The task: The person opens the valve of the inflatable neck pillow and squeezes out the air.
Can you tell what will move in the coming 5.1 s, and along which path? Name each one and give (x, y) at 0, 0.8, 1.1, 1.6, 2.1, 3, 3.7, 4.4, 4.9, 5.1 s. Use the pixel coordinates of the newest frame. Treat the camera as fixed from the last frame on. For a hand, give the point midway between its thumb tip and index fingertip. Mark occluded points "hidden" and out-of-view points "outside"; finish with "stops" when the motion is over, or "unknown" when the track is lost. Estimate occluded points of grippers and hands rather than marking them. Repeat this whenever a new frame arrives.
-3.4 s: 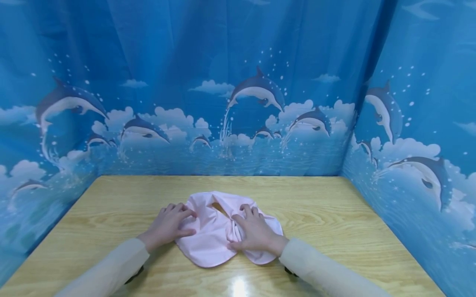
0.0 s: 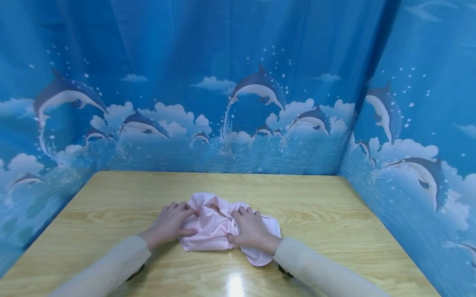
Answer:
right hand: (227, 225) (215, 229) (215, 228) (219, 226) (216, 226) (215, 235) (219, 233) (218, 228) (218, 223) (219, 222)

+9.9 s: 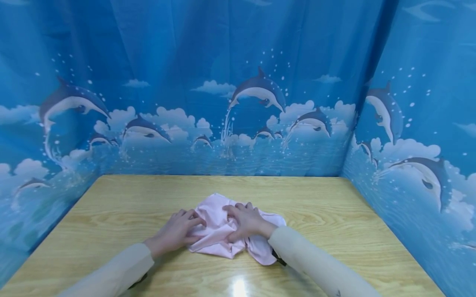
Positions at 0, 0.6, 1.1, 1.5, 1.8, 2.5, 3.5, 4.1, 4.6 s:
left hand: (204, 234) (205, 235) (205, 234) (205, 234) (205, 234) (205, 235) (203, 222) (205, 228) (206, 229)

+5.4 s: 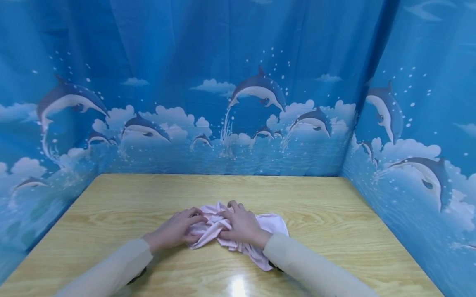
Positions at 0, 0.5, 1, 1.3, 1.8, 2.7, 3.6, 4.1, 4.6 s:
right hand: (216, 224) (217, 224) (220, 224) (221, 224) (220, 221) (245, 219) (246, 228) (245, 227) (236, 222)

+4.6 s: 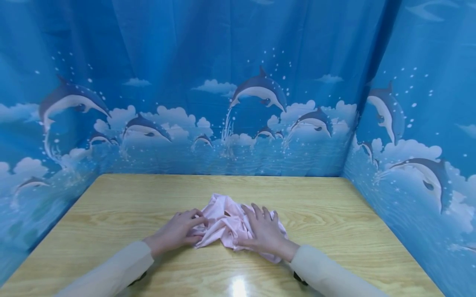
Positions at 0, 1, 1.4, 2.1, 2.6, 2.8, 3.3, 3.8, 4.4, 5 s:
right hand: (237, 223) (232, 222) (223, 223) (224, 227) (225, 227) (222, 222) (217, 217) (218, 222) stops

